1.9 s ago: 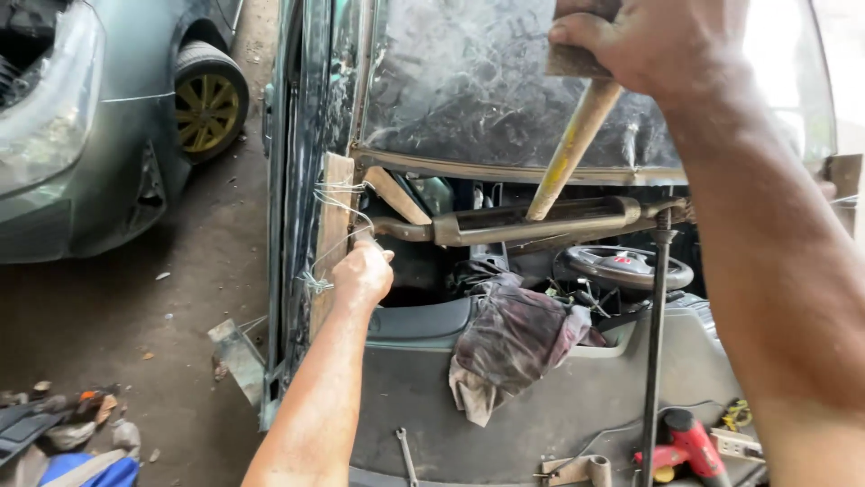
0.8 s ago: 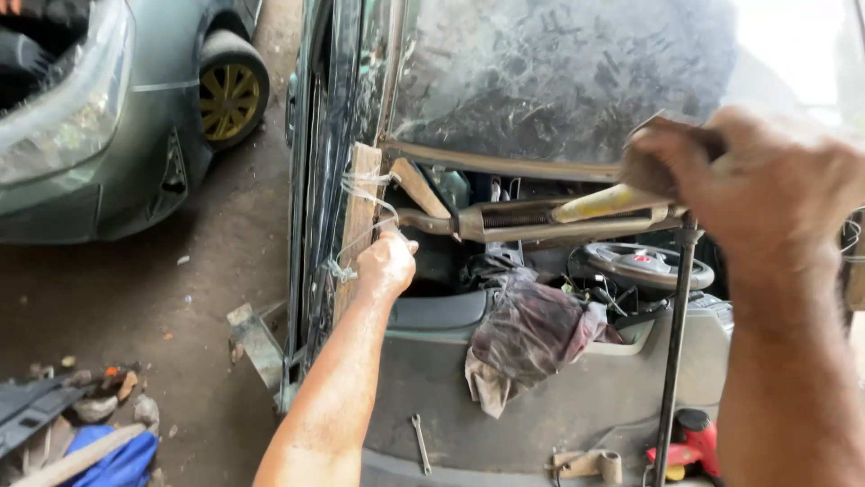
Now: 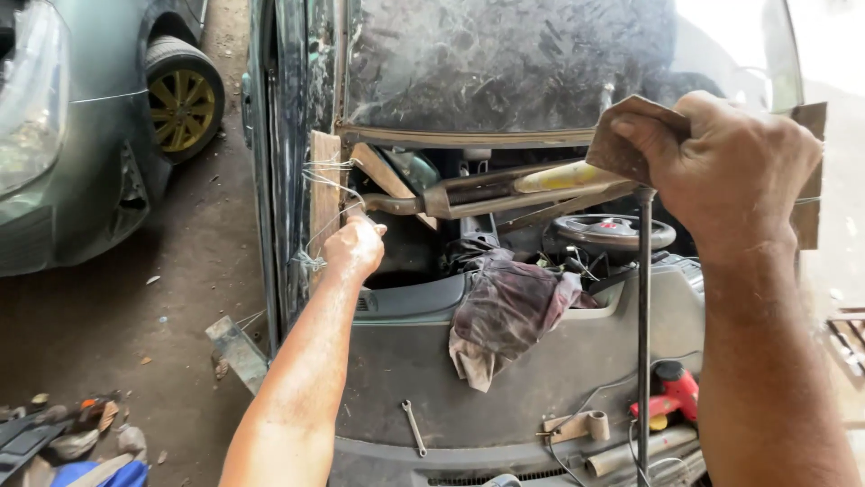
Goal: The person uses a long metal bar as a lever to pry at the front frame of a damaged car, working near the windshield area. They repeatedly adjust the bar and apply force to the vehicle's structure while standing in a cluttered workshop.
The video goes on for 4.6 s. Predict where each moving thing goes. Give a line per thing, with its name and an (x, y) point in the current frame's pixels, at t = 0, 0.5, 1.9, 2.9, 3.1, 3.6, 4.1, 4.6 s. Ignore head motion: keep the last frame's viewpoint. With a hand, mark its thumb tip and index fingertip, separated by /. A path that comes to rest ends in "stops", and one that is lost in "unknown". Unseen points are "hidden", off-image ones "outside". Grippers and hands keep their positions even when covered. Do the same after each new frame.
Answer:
metal lever bar with flat end plate: (574, 174) (562, 243) (568, 277) (561, 280) (558, 281) (546, 292) (534, 282) (545, 294)
left hand: (382, 224)/(354, 232) (379, 225)/(353, 230) (683, 411)/(624, 345) (586, 343)/(563, 360) (578, 375)/(574, 371) (555, 399)/(542, 388) (534, 372)/(519, 363) (542, 378)/(514, 373)
right hand: (617, 133)/(664, 137) (617, 273)/(647, 291) (599, 362)/(608, 352) (608, 380)/(570, 353) (593, 336)/(592, 361) (567, 365)/(560, 374) (550, 358)/(546, 364) (538, 358)/(544, 365)

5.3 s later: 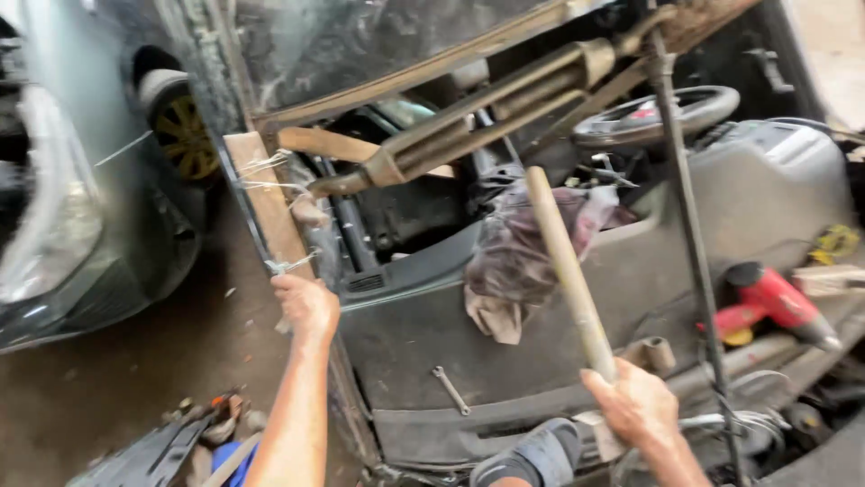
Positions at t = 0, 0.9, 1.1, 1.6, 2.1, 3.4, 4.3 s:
metal lever bar with flat end plate: (572, 284) (516, 235) (526, 231) (518, 205) (525, 205) (523, 215) (517, 219)
large steel turnbuckle: (489, 114) (479, 140) (489, 135) (470, 113) (488, 109) (494, 122) (484, 130)
left hand: (316, 286)/(275, 286) (331, 323)/(324, 308) (345, 323)/(323, 313) (351, 338)/(312, 325) (353, 341)/(337, 346) (339, 249)/(340, 245) (334, 243)/(336, 243)
right hand: (585, 372)/(604, 372) (532, 305)/(568, 301) (540, 300)/(573, 298) (536, 280)/(572, 281) (539, 278)/(570, 279) (538, 287)/(562, 288) (527, 285)/(547, 286)

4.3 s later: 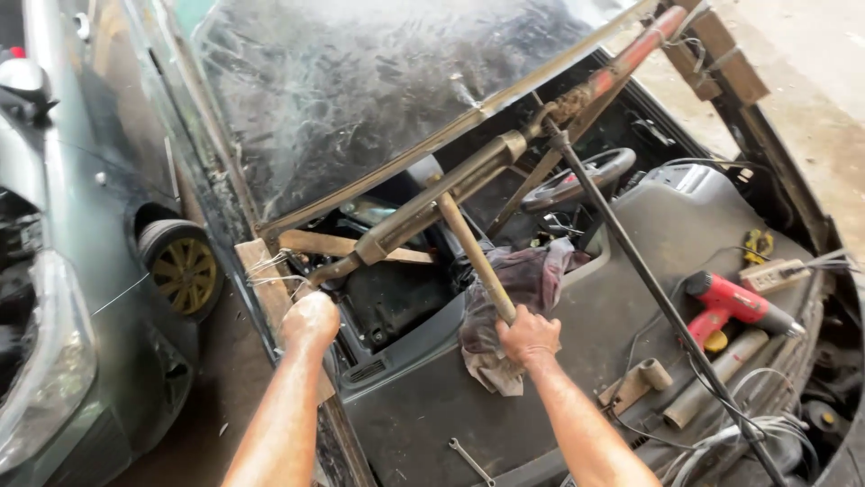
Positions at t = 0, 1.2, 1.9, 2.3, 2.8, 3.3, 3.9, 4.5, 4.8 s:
metal lever bar with flat end plate: (480, 264) (469, 265) (464, 260) (465, 257) (471, 266) (494, 186) (484, 118) (497, 162) (571, 88)
left hand: (321, 308)/(322, 309) (316, 303)/(306, 314) (314, 305)/(299, 316) (317, 303)/(297, 308) (320, 311)/(312, 310) (316, 303)/(315, 310) (317, 299)/(306, 301) (315, 303)/(311, 311) (315, 311)/(304, 313)
right hand: (499, 320)/(517, 319) (502, 326)/(508, 321) (487, 327)/(505, 322) (482, 319)/(503, 313) (499, 342)/(509, 335) (503, 278)/(520, 275) (479, 197)/(501, 196) (491, 231)/(511, 231) (512, 181)/(532, 182)

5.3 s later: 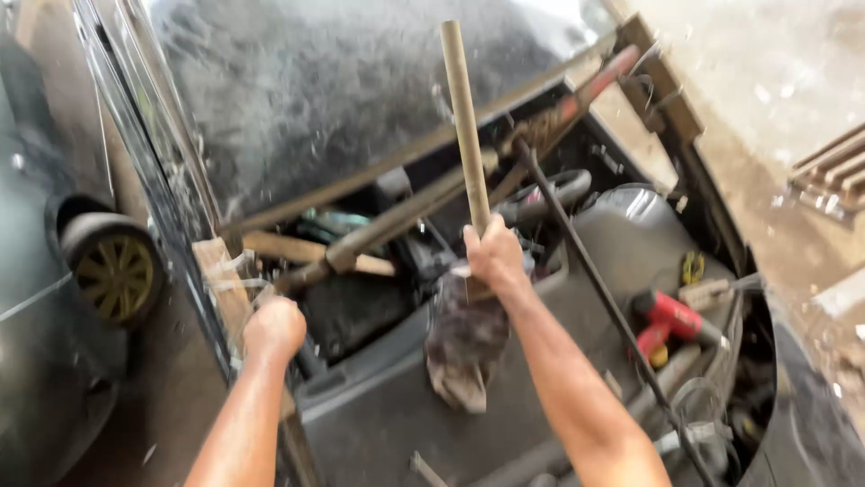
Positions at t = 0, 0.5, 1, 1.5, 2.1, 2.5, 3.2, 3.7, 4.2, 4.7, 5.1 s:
metal lever bar with flat end plate: (468, 142) (470, 143) (470, 128) (492, 133) (485, 309) (462, 285) (432, 257) (430, 261) (431, 259) (458, 302) (445, 342)
large steel turnbuckle: (415, 207) (420, 234) (419, 221) (422, 220) (422, 212) (423, 220) (420, 213) (422, 222) (421, 214) stops
left hand: (294, 308)/(289, 320) (296, 319)/(289, 323) (298, 319)/(286, 319) (300, 315)/(275, 315) (302, 311)/(285, 315) (301, 315)/(275, 317) (295, 314)/(270, 314) (295, 318)/(274, 314) (291, 320)/(271, 314) (293, 323)/(274, 316) (293, 322)/(287, 321)
right hand: (467, 233)/(489, 232) (469, 208)/(488, 207) (463, 201)/(485, 200) (478, 229)/(497, 219) (513, 375)/(532, 367) (477, 337)/(499, 329) (445, 316)/(459, 312) (438, 313)/(457, 312) (452, 317)/(465, 313) (482, 359)/(490, 351) (459, 402)/(460, 401)

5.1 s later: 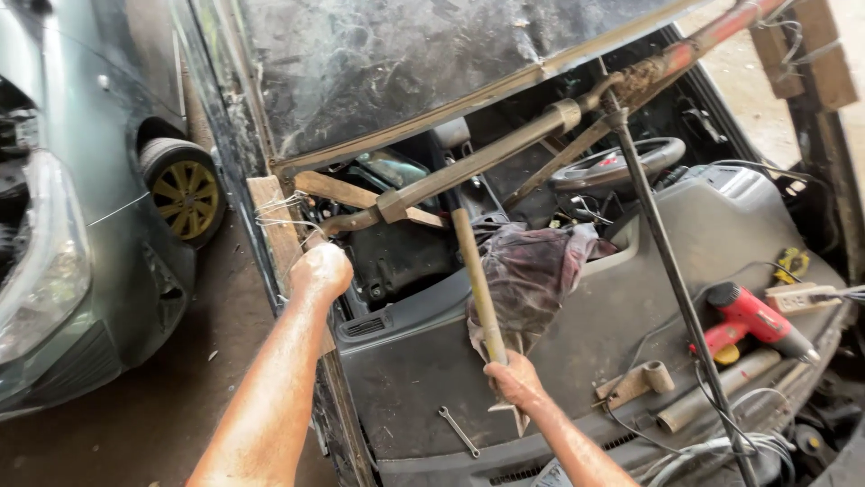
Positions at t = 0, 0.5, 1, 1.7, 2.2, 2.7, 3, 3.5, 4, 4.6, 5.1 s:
metal lever bar with flat end plate: (485, 304) (541, 241) (534, 242) (516, 298) (506, 272) (478, 224) (478, 214) (484, 210) (480, 230) (476, 213) (466, 212)
large steel turnbuckle: (478, 160) (479, 164) (480, 164) (487, 163) (492, 167) (489, 160) (494, 154) (488, 151) (491, 175) (485, 159) (480, 159)
left hand: (335, 263)/(328, 261) (341, 273)/(334, 268) (339, 278)/(335, 271) (344, 269)/(333, 261) (349, 259)/(325, 257) (343, 250)/(323, 254) (348, 259)/(334, 254) (344, 241)/(319, 242) (342, 244)/(329, 246) (339, 250)/(332, 260) (334, 249)/(318, 245)
right hand: (490, 367)/(492, 366) (526, 354)/(524, 329) (498, 312)/(498, 303) (506, 334)/(512, 337) (496, 306)/(497, 308) (459, 258)/(464, 266) (450, 247)/(452, 255) (464, 245)/(467, 255) (455, 262)/(459, 268) (453, 247)/(457, 255) (442, 253)/(444, 259)

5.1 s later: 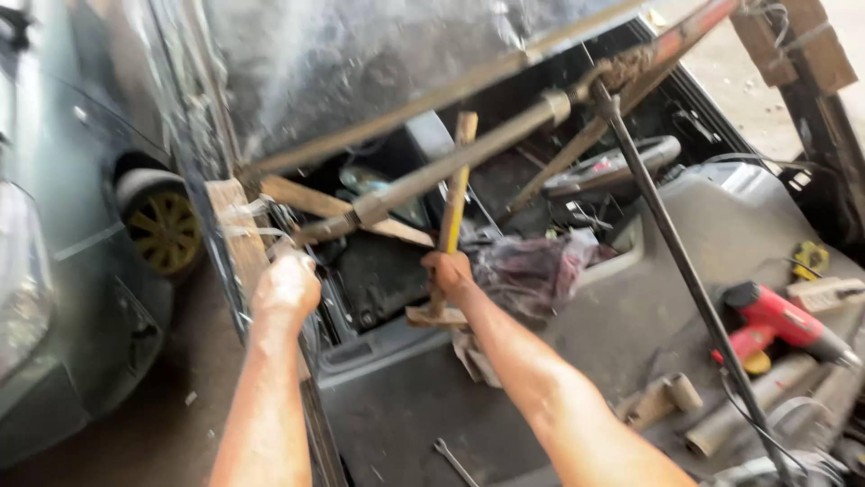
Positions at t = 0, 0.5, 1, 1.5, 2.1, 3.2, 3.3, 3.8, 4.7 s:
metal lever bar with flat end plate: (453, 216) (456, 215) (464, 226) (470, 201) (449, 215) (436, 264) (435, 265) (514, 250) (470, 80)
large steel turnbuckle: (462, 158) (468, 153) (467, 175) (476, 154) (464, 150) (466, 139) (470, 140) (480, 158) (459, 176)
left hand: (306, 259)/(289, 256) (311, 260)/(296, 265) (314, 262)/(300, 267) (318, 265)/(299, 254) (307, 254)/(290, 257) (306, 246)/(294, 252) (308, 248)/(294, 256) (328, 270)/(323, 263) (348, 278)/(349, 282)
right hand: (429, 261)/(432, 268) (428, 262)/(434, 260) (444, 261)/(448, 255) (448, 233)/(451, 230) (423, 262)/(429, 256) (406, 303)/(411, 307) (406, 313)/(409, 314) (554, 290)/(562, 271) (487, 54)/(493, 50)

